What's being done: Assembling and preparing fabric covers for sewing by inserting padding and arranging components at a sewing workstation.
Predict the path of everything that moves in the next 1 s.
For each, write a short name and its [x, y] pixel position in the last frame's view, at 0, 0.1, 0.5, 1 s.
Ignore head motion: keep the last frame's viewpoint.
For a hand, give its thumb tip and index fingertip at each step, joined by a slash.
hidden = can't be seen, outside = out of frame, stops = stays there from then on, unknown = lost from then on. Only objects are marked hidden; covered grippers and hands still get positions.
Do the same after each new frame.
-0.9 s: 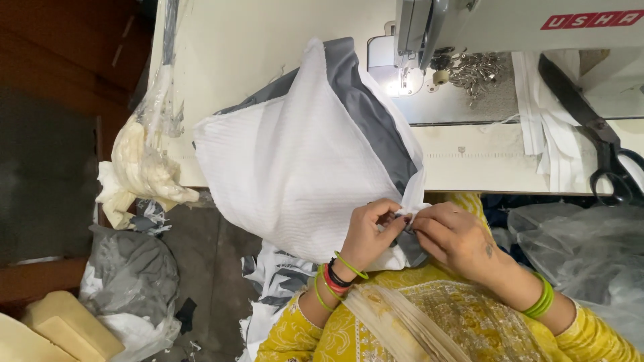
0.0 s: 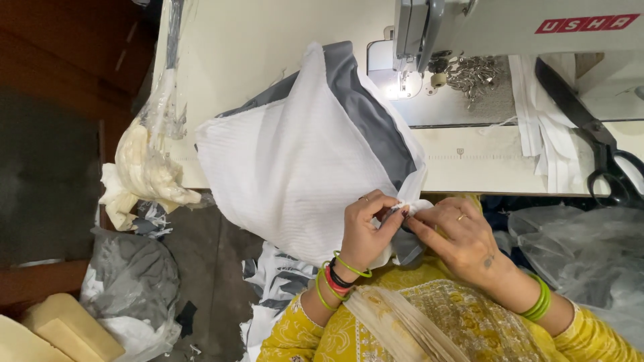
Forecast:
right hand: [425, 236]/[410, 218] [422, 239]/[413, 223] [418, 222]/[418, 213] [414, 236]/[405, 224]

